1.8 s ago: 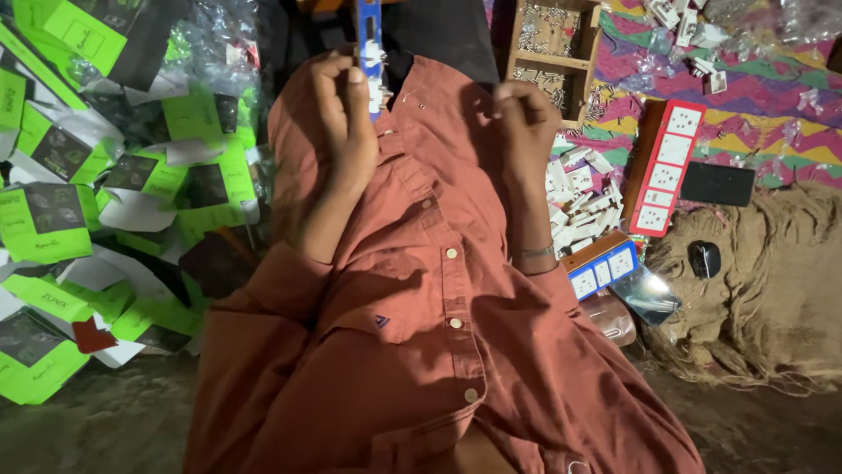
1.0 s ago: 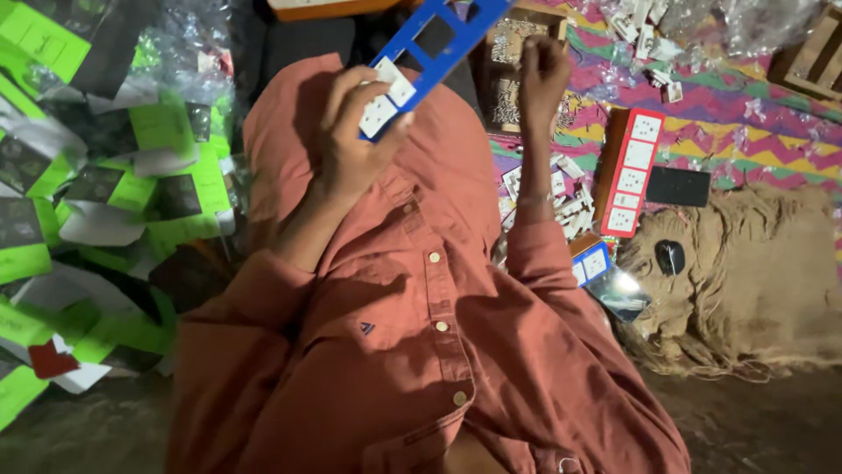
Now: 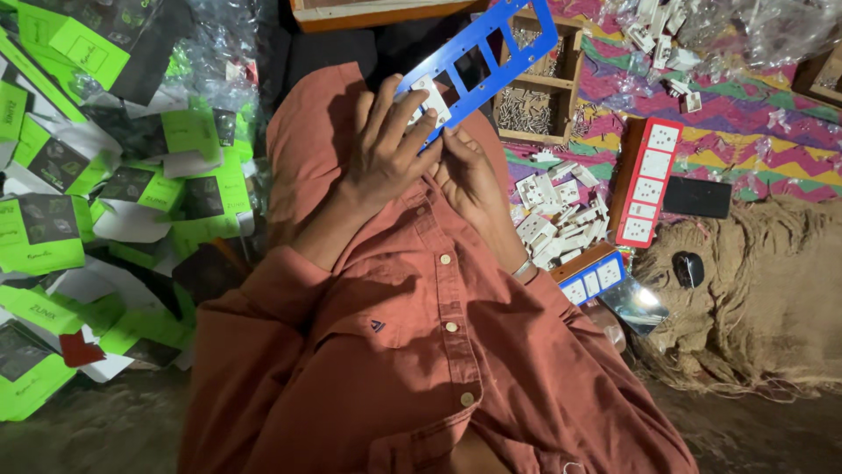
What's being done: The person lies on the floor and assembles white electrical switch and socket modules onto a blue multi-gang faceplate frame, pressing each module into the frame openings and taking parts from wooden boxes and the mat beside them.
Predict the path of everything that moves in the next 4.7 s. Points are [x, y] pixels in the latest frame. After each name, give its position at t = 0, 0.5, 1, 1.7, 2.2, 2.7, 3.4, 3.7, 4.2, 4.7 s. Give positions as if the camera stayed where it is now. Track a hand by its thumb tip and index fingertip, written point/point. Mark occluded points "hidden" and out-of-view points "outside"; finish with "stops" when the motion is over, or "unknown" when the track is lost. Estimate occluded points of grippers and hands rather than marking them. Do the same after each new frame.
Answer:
blue faceplate frame with white modules: [474, 68] [456, 65] [481, 79] [477, 96] [472, 103] [469, 84] stops
left hand: [434, 130]/[426, 108] [424, 132]/[413, 109] [436, 144]/[431, 120] [437, 150]/[436, 131] [432, 156]/[427, 88] [427, 141]/[409, 73] [430, 134]/[410, 63] [427, 130]/[408, 66] [424, 133]/[417, 78] [427, 140]/[426, 87]
right hand: [448, 126]/[430, 114] [450, 117]/[432, 116] [459, 123]/[447, 137] [464, 124]/[469, 122] [569, 110]/[571, 103] [479, 102]/[486, 83] [510, 96]/[513, 98] [534, 103]/[529, 100] [464, 135]/[467, 130] [444, 128]/[445, 128]

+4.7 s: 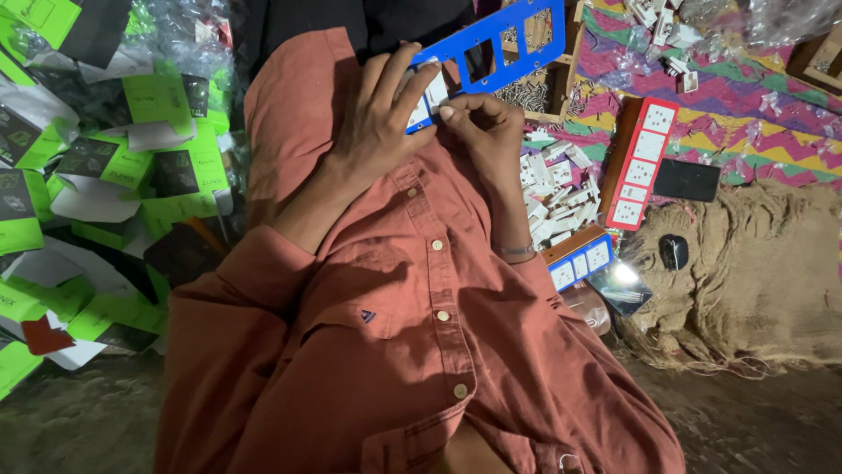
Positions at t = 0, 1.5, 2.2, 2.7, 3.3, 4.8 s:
blue faceplate frame with white modules: [479, 61] [466, 60] [439, 25] [435, 29] [443, 33] [453, 38]
left hand: [429, 122]/[431, 65] [433, 116]/[434, 97] [405, 78]/[402, 70] [396, 67]/[399, 68] [403, 76]/[409, 71] [411, 84]/[411, 72]
right hand: [447, 110]/[447, 109] [513, 0]/[516, 8] [535, 32]/[538, 20] [419, 69]/[424, 54] [419, 82]/[424, 66] [429, 85]/[438, 73]

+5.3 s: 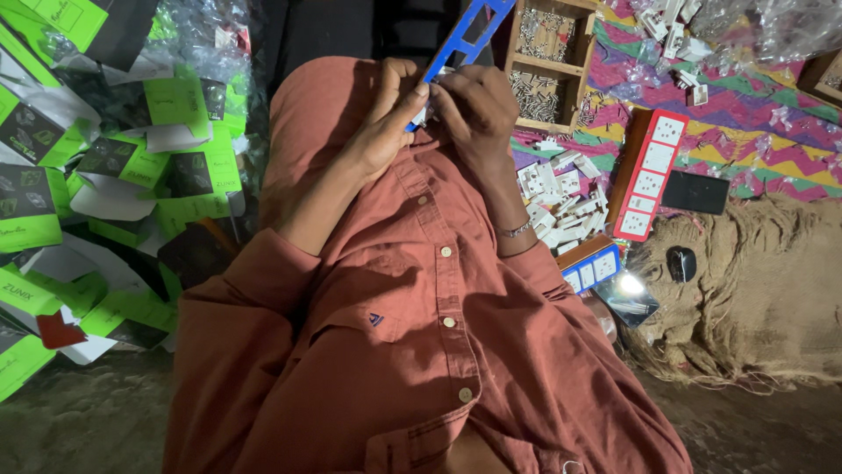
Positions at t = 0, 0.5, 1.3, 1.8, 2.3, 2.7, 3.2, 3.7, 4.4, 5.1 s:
blue faceplate frame with white modules: [460, 43] [459, 42] [460, 42] [460, 44] [485, 45] [449, 54] [436, 51] [429, 63] [410, 67] [413, 69]
left hand: [418, 90]/[418, 80] [417, 86]/[418, 79] [419, 86]/[419, 77] [418, 85]/[417, 75] [423, 94]/[439, 82] [423, 106]/[440, 78] [421, 118]/[419, 45] [411, 117]/[421, 51] [386, 116]/[422, 54] [389, 115]/[426, 59]
right hand: [434, 88]/[444, 78] [428, 102]/[444, 74] [432, 102]/[439, 83] [435, 98]/[440, 82] [464, 89]/[472, 78] [442, 118]/[445, 108] [440, 121]/[440, 111] [431, 123]/[433, 112] [413, 122]/[418, 114] [411, 124]/[419, 116]

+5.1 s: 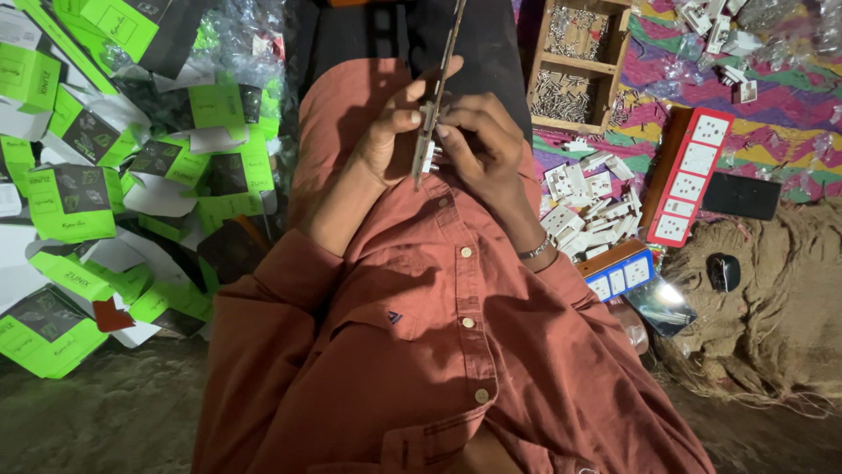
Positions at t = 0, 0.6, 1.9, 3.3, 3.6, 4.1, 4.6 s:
blue faceplate frame with white modules: [442, 72] [443, 72] [443, 70] [460, 48] [457, 50] stops
left hand: [418, 118]/[455, 61] [418, 119]/[454, 61] [433, 115]/[444, 61] [450, 107]/[414, 35] [451, 107]/[416, 40] [457, 100]/[421, 32] [455, 102]/[418, 33]
right hand: [439, 126]/[447, 118] [440, 127]/[450, 119] [498, 109]/[497, 104] [467, 116]/[467, 101] [494, 101]/[499, 105] [643, 60]/[628, 65] [535, 89]/[541, 85]

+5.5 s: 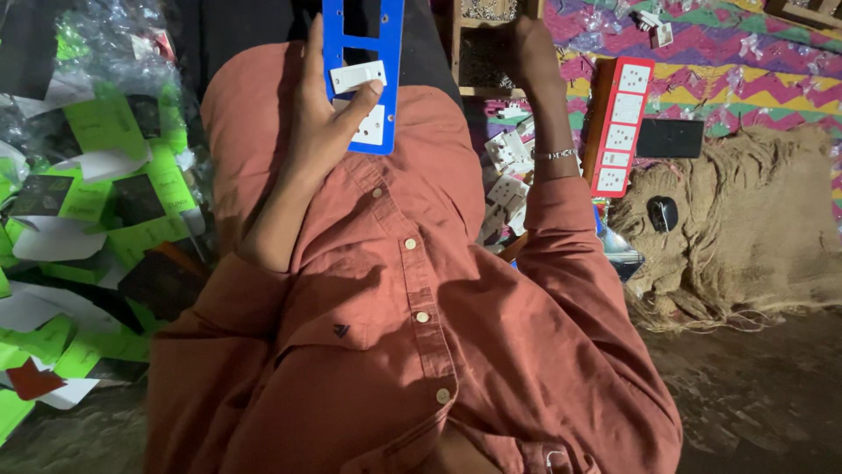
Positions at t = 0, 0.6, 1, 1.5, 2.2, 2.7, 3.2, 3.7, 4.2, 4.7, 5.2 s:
small metal screw: hidden hidden hidden hidden [420, 80] [420, 87] [394, 93] [369, 99] [365, 100] [366, 101] [386, 86]
left hand: [377, 85]/[322, 16] [378, 86]/[324, 17] [378, 86]/[320, 19] [381, 90]/[325, 9] [368, 76]/[324, 10] [371, 80]/[327, 12] [365, 81]/[328, 21] [355, 85]/[318, 17] stops
right hand: [487, 34]/[489, 28] [466, 48]/[469, 40] [465, 57]/[477, 55] [480, 42]/[476, 38] [430, 83]/[431, 83] [427, 86]/[430, 87] [388, 112]/[383, 106] [371, 115]/[365, 108] [371, 112]/[362, 106] [369, 112]/[366, 105] [396, 90]/[392, 93]

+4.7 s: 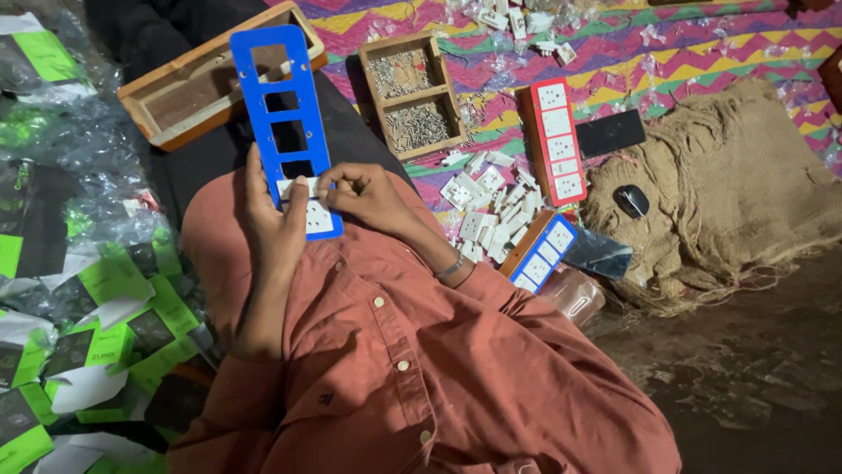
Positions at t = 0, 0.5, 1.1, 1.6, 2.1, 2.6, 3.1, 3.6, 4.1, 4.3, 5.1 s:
blue faceplate frame with white modules: [288, 136] [290, 135] [291, 136] [287, 137] [289, 138] [291, 136] [281, 133] [261, 127] [277, 128] stops
small metal screw: [320, 190] [333, 172] [327, 173] [319, 186] [320, 191] [325, 180] [326, 175] [326, 173] [334, 163] [335, 164] [320, 178]
left hand: [301, 182]/[257, 141] [304, 181]/[259, 141] [316, 182]/[262, 140] [319, 186]/[258, 142] [319, 190]/[261, 142] [312, 182]/[261, 143] [304, 185]/[248, 145] [295, 184]/[230, 154] [302, 179]/[239, 146] [304, 175]/[238, 145] [305, 187]/[243, 153]
right hand: [325, 198]/[321, 192] [342, 173]/[340, 176] [333, 178]/[329, 178] [330, 189]/[323, 189] [328, 196]/[324, 187] [336, 183]/[331, 180] [337, 184]/[335, 177] [339, 179]/[337, 174] [346, 166]/[344, 161] [347, 168]/[345, 162] [319, 186]/[322, 175]

